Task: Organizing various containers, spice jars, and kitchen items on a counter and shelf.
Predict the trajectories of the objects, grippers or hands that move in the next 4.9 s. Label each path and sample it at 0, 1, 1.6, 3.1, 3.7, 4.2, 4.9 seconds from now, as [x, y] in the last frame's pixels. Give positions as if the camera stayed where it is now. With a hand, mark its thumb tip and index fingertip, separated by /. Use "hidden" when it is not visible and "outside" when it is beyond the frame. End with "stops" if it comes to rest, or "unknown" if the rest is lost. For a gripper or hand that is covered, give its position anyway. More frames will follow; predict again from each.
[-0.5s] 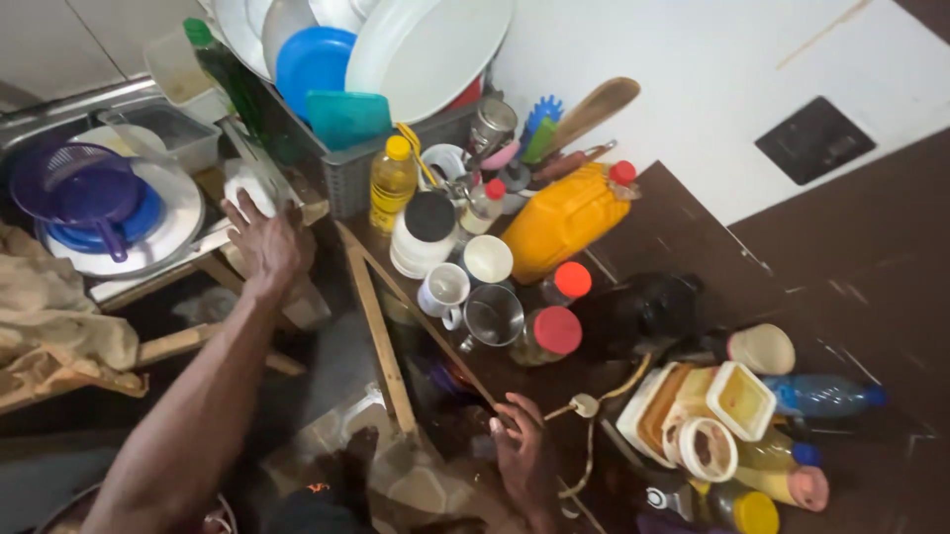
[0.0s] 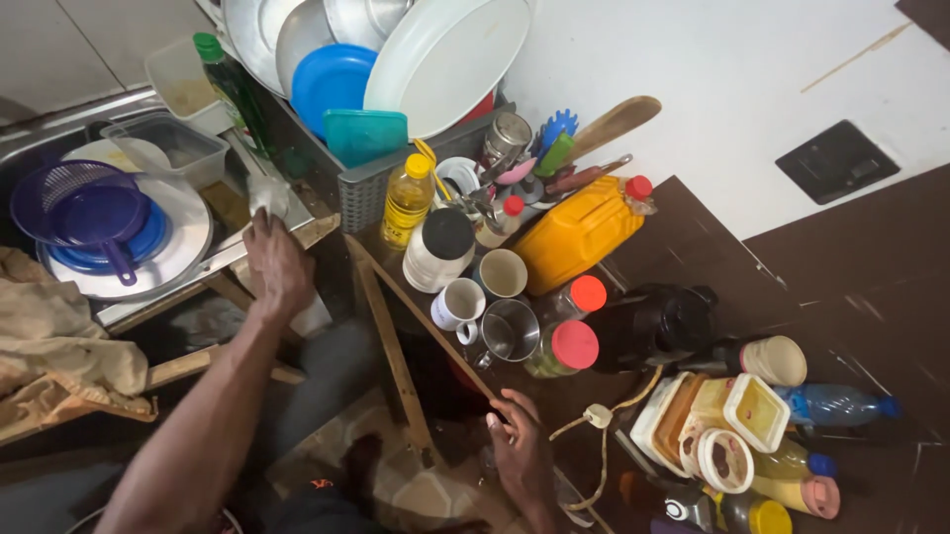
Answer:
small plastic bag of white powder: [267, 194] [605, 433] [616, 459] [634, 338] [651, 344] [659, 322] [587, 279]
clear jar with orange-red lid: [574, 300] [574, 300] [574, 300] [598, 264] [614, 247] [629, 244] [608, 257]
left hand: [294, 247]/[281, 223] [590, 443]/[589, 399] [593, 446]/[579, 439] [625, 284]/[632, 257] [646, 261]/[656, 240] [658, 270]/[671, 256] [583, 293]/[592, 269]
right hand: [492, 413]/[491, 401] [615, 442]/[617, 414] [638, 462]/[664, 435] [638, 360]/[639, 348] [662, 370]/[660, 360] [660, 357]/[669, 335] [611, 275]/[604, 283]

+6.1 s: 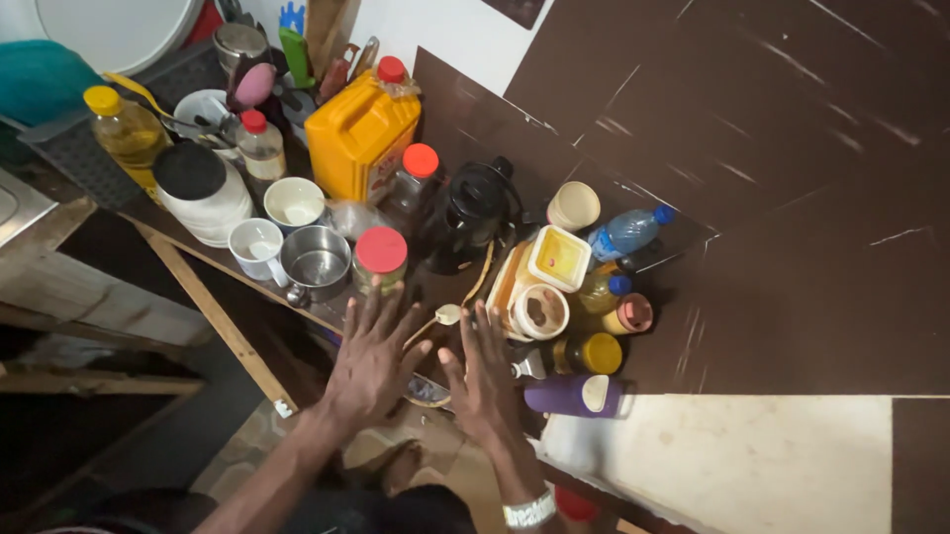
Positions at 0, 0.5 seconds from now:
left hand: [425, 345]/[416, 302] [424, 401]/[403, 351]
right hand: [443, 353]/[468, 309] [439, 404]/[461, 345]

